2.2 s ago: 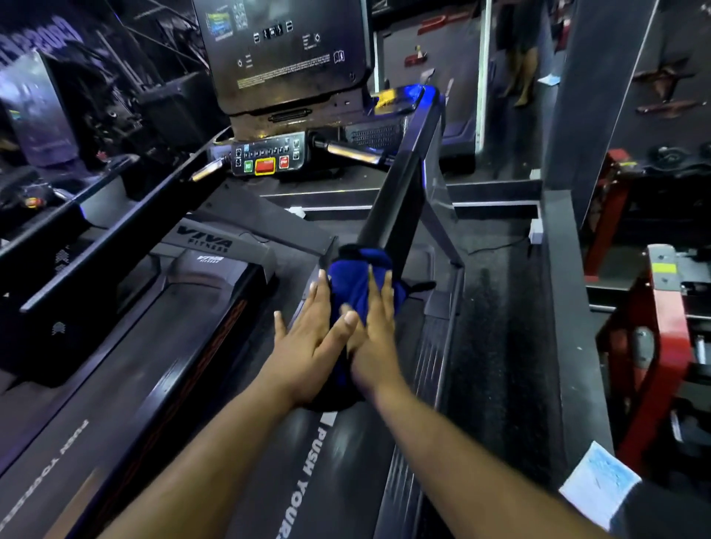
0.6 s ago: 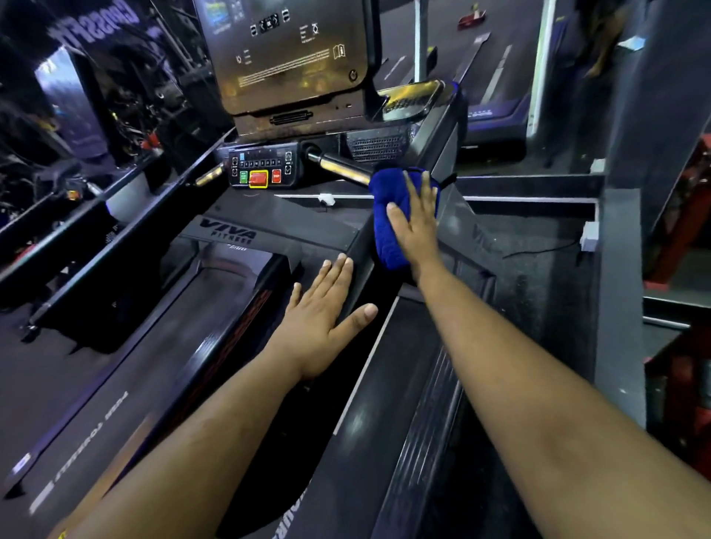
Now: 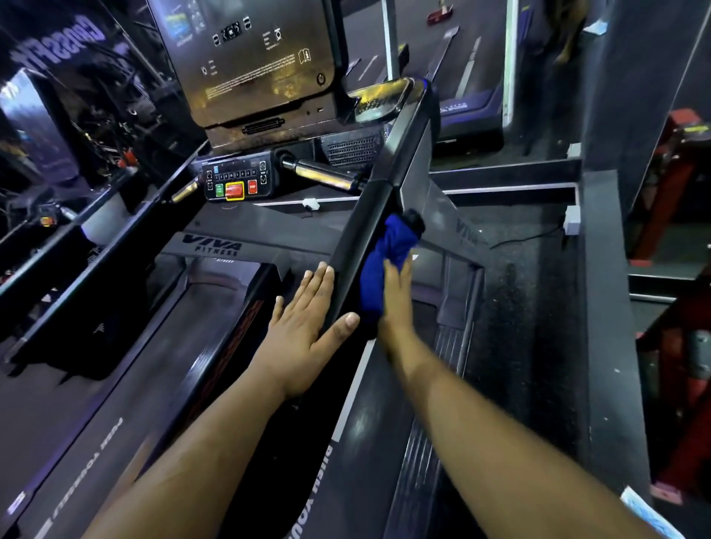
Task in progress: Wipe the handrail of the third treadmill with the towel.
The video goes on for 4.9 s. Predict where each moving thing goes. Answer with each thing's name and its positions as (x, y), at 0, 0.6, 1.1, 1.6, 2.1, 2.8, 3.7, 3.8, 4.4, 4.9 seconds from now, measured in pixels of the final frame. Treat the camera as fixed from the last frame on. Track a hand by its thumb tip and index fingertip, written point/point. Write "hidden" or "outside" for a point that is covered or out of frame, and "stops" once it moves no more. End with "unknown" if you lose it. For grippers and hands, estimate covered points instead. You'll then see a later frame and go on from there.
blue and black towel: (384, 261) (342, 252) (326, 293) (287, 361) (276, 464) (324, 402) (342, 267) (325, 310) outside outside
left hand: (350, 316)/(330, 267) (340, 310)/(306, 256) (263, 403)/(238, 336) (194, 494)/(176, 404) (213, 535)/(203, 416) (288, 445)/(280, 354) (332, 344)/(301, 282) (304, 323)/(276, 280) outside outside
right hand: (376, 263)/(401, 254) (327, 255)/(333, 231) (307, 290)/(317, 258) (263, 375)/(288, 326) (268, 448)/(306, 399) (308, 408)/(333, 363) (339, 283)/(343, 242) (321, 323)/(318, 283) outside outside

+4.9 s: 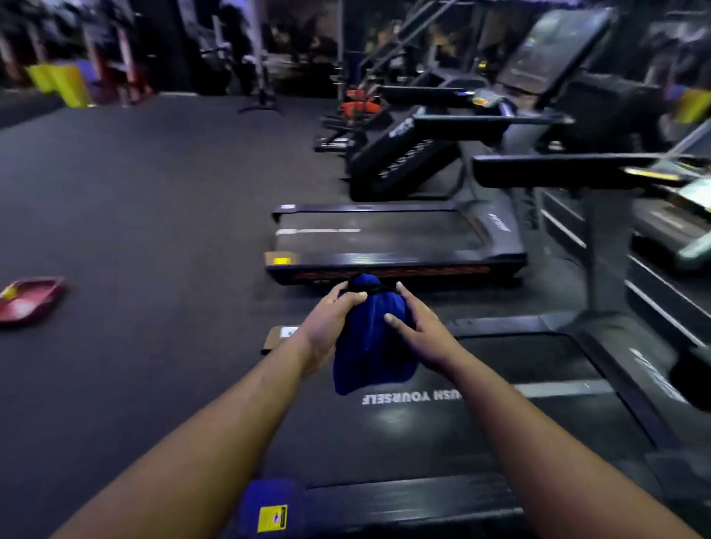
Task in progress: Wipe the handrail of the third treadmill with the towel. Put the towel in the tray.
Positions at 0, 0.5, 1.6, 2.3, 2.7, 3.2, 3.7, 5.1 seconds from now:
blue and black towel: (371, 337) (207, 355) outside outside outside outside outside outside
left hand: (358, 301)/(363, 289) (150, 346)/(127, 376) outside outside outside outside outside outside
right hand: (372, 320)/(380, 295) (205, 334)/(233, 315) outside outside outside outside outside (2, 291)/(3, 289)

